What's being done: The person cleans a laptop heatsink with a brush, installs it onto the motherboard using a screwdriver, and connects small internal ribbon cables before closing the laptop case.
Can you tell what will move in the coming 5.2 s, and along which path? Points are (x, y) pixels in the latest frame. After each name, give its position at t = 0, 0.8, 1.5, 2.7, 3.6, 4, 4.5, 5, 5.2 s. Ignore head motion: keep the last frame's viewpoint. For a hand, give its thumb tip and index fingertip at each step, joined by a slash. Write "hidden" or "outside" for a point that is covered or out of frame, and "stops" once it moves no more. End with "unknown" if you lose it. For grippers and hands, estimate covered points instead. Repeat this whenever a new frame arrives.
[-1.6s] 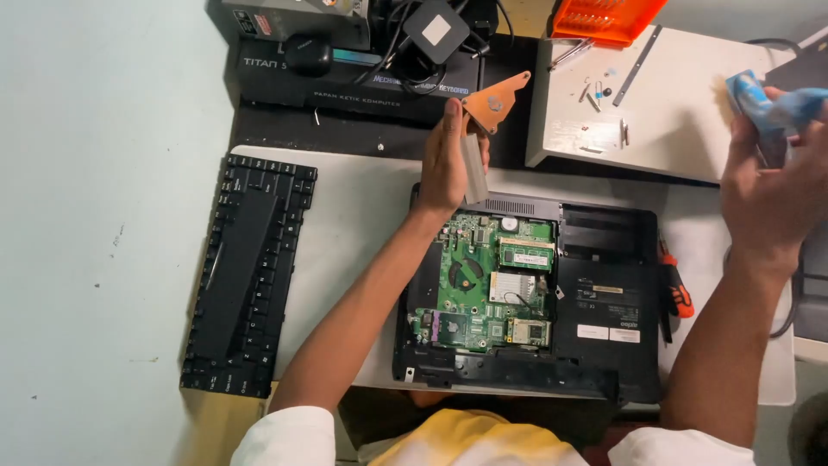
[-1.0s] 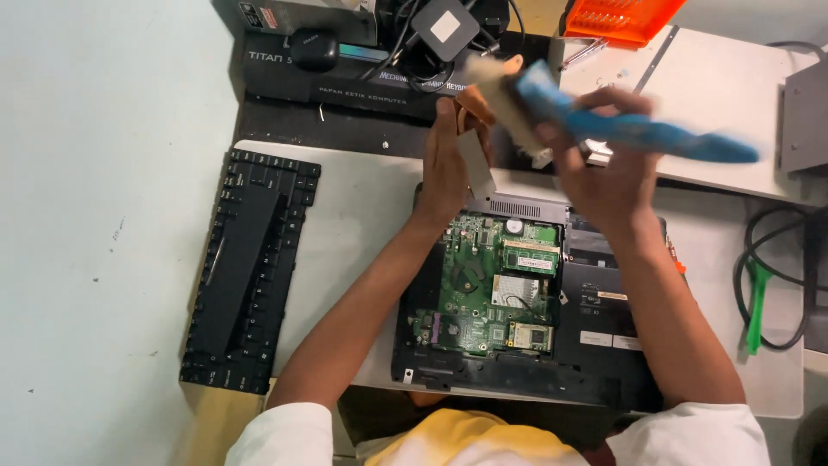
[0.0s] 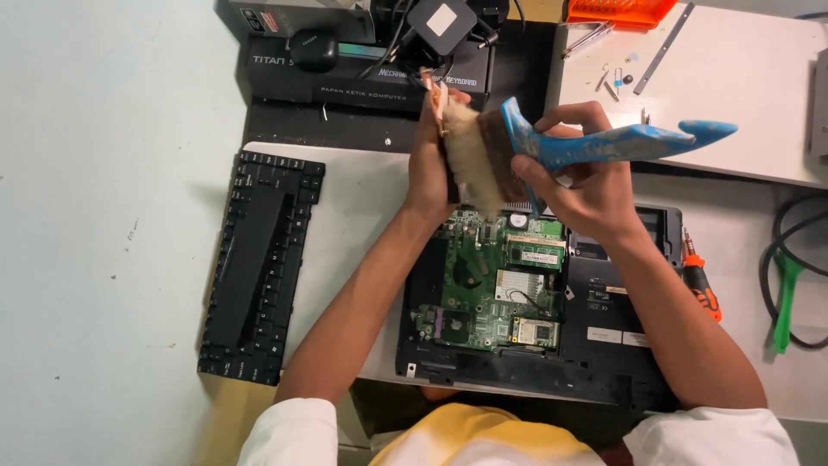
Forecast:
copper laptop heatsink: (441, 116) (429, 118) (448, 137) (499, 165) (475, 187) (478, 190) (486, 157) (443, 134) (454, 152)
blue-handled brush: (563, 149) (559, 174) (568, 166) (603, 138) (588, 148) (591, 136) (623, 136) (567, 143) (572, 168)
left hand: (429, 91)/(464, 103) (455, 117)/(466, 104) (460, 103)/(487, 106) (492, 121)/(535, 177) (476, 111)/(503, 133) (491, 127)/(517, 169) (473, 109)/(515, 167) (391, 95)/(479, 80) (455, 111)/(479, 77)
right hand: (516, 164)/(543, 135) (506, 185)/(536, 153) (517, 160)/(548, 137) (562, 131)/(596, 110) (541, 151)/(572, 125) (542, 135)/(577, 113) (575, 123)/(610, 99) (525, 157)/(548, 131) (523, 166)/(558, 140)

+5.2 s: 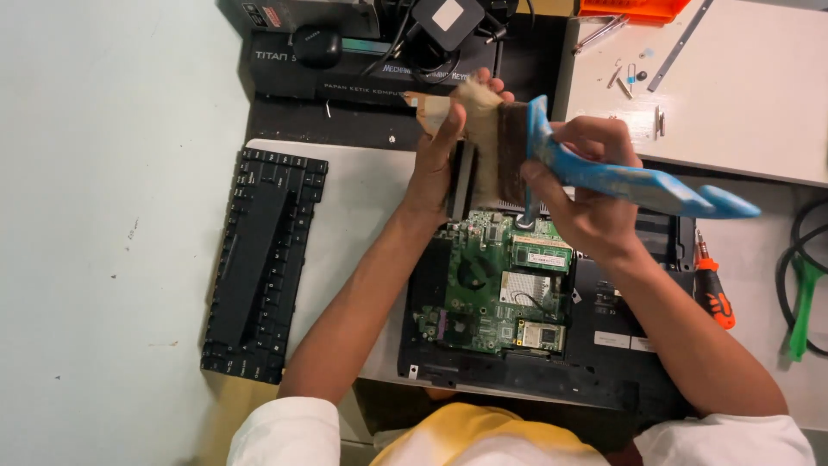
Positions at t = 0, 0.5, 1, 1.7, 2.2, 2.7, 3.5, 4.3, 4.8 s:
copper laptop heatsink: (458, 150) (434, 149) (446, 149) (426, 125) (465, 155) (529, 209) (574, 325) (476, 278) (479, 282)
blue-handled brush: (580, 171) (583, 178) (565, 181) (573, 187) (664, 120) (826, 108) (787, 161) (787, 161) hidden
left hand: (459, 108)/(485, 73) (417, 96)/(464, 92) (438, 90)/(456, 120) (429, 90)/(443, 99) (479, 112)/(469, 140) (560, 199)/(550, 194) (602, 402)/(588, 312) (415, 330)/(426, 309) (423, 334)/(432, 315)
right hand: (529, 166)/(566, 139) (539, 183)/(571, 151) (521, 176)/(546, 150) (527, 190)/(560, 165) (605, 105)/(655, 83) outside (580, 348)/(581, 282) (491, 283)/(494, 253) (500, 289)/(498, 256)

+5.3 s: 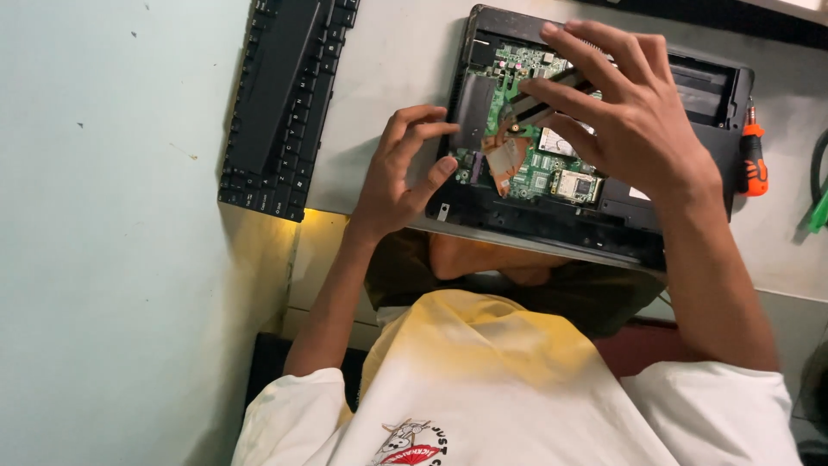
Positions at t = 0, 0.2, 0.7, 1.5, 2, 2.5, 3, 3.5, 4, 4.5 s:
copper laptop heatsink: (517, 126) (504, 120) (478, 140) stops
orange and black screwdriver: (753, 154) (753, 154) (753, 154) (753, 154) (753, 154) (753, 154) (753, 154) (755, 154) (610, 151) (548, 129)
left hand: (452, 161)/(459, 132) (465, 171)/(465, 134) (457, 160)/(445, 135) (456, 160)/(461, 132) (463, 176)/(463, 171) (463, 172)/(461, 170) (465, 181)/(461, 173) (468, 195)/(470, 182) (480, 181)/(494, 149) (481, 176)/(493, 142)
right hand: (536, 116)/(524, 82) (525, 105)/(476, 94) (486, 130)/(447, 119) (510, 174)/(511, 163) (533, 186)/(535, 180) (530, 185)/(530, 186) (554, 183)/(548, 180) (755, 162)/(769, 155) (601, 154)/(605, 136) (548, 125)/(550, 116)

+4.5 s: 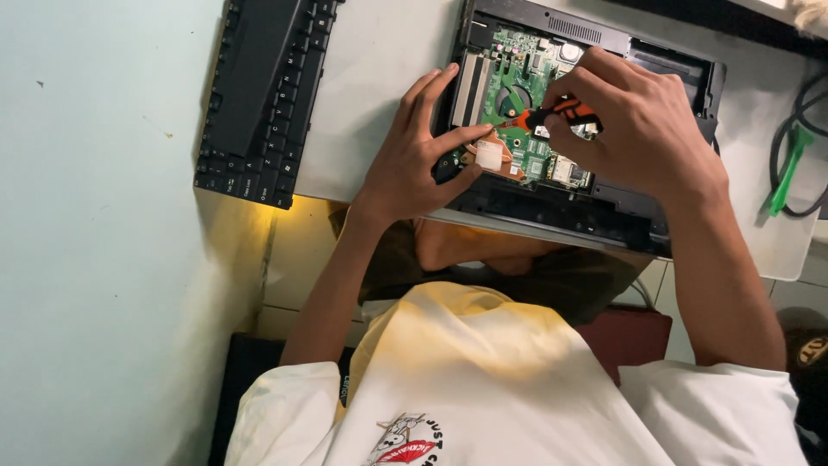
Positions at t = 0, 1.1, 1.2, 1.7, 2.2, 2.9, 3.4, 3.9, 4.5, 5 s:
orange and black screwdriver: (550, 115) (529, 90) (521, 87) (515, 103) (523, 101) (520, 116) (518, 107) (514, 121) (510, 117) (508, 144)
left hand: (484, 161)/(494, 128) (513, 118)/(504, 106) (506, 114)/(513, 100) (505, 127)/(517, 107) (506, 124)/(525, 105) (509, 127)/(515, 112) (508, 130)/(509, 113) (473, 105)/(499, 105) (468, 105)/(490, 133) (451, 142)/(475, 153)
right hand: (552, 110)/(554, 101) (492, 94)/(540, 70) (517, 90)/(545, 77) (493, 78)/(535, 77) (479, 109)/(536, 76) (474, 111)/(545, 93) (479, 113)/(534, 78) (520, 124)/(511, 105) (500, 115)/(538, 119) (487, 161)/(495, 135)

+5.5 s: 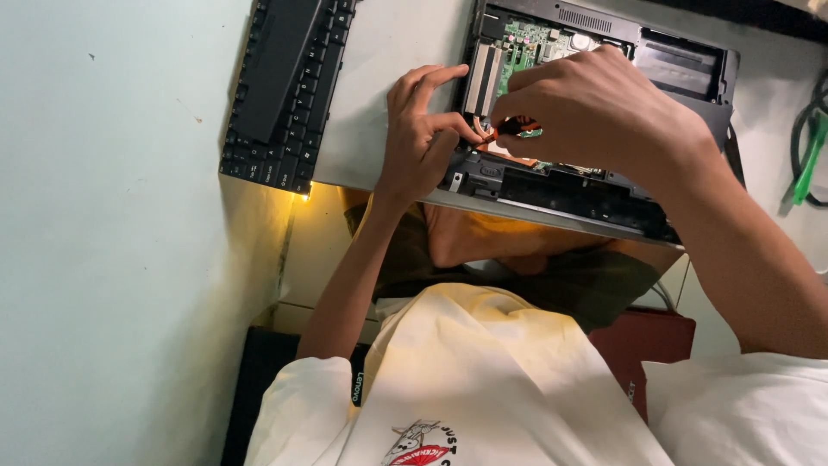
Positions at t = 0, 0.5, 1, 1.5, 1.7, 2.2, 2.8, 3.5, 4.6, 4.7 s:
orange and black screwdriver: (512, 127) (477, 112) (486, 112) (495, 111) (488, 108) (505, 120) (496, 113) (504, 115) (471, 114) (475, 116)
left hand: (457, 122)/(481, 143) (512, 155)/(488, 116) (478, 137)/(513, 118) (483, 138)/(491, 116) (499, 140)/(495, 117) (503, 144)/(498, 123) (489, 139)/(499, 129) (498, 162)/(502, 101) (486, 138)/(489, 123) (489, 146)/(490, 135)
right hand: (497, 139)/(501, 122) (470, 102)/(493, 91) (477, 129)/(501, 120) (484, 124)/(518, 116) (467, 96)/(536, 123) (466, 123)/(508, 86) (494, 130)/(524, 98) (529, 88)/(532, 80) (473, 130)/(481, 80) (495, 103)/(487, 82)

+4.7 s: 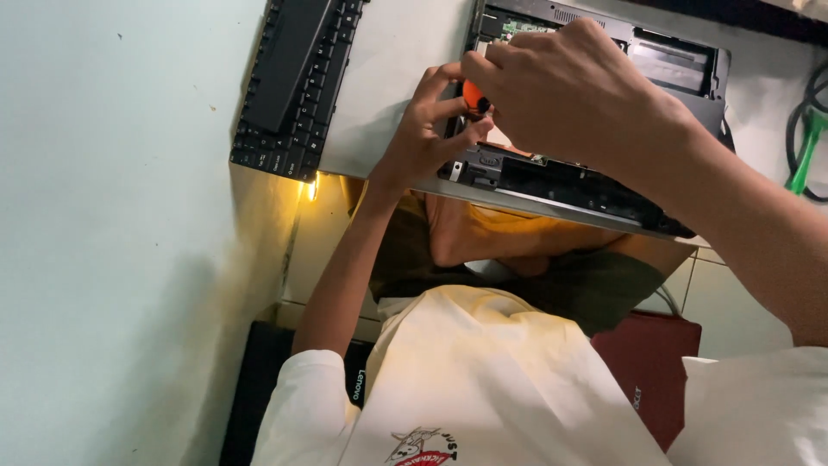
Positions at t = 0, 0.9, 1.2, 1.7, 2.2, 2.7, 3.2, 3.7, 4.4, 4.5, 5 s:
orange and black screwdriver: (476, 98) (493, 114) (485, 122) (501, 119) (538, 122) (578, 125) (572, 136) (556, 145) (562, 128) (555, 128) (575, 113)
left hand: (490, 128)/(491, 121) (461, 118)/(492, 86) (443, 91)/(480, 92) (450, 86)/(487, 93) (443, 86)/(478, 92) (488, 137)/(512, 131) (493, 135)/(516, 131) (493, 136)/(516, 131) (548, 147)/(553, 120) (566, 159)/(557, 122) (561, 149)/(557, 121)
right hand: (494, 85)/(487, 65) (487, 135)/(456, 74) (497, 111)/(501, 106) (485, 127)/(529, 113) (500, 118)/(511, 135) (570, 130)/(579, 134) (569, 136)/(572, 139) (550, 140)/(566, 142) (533, 139)/(575, 104) (526, 115)/(592, 140) (534, 104)/(632, 143)

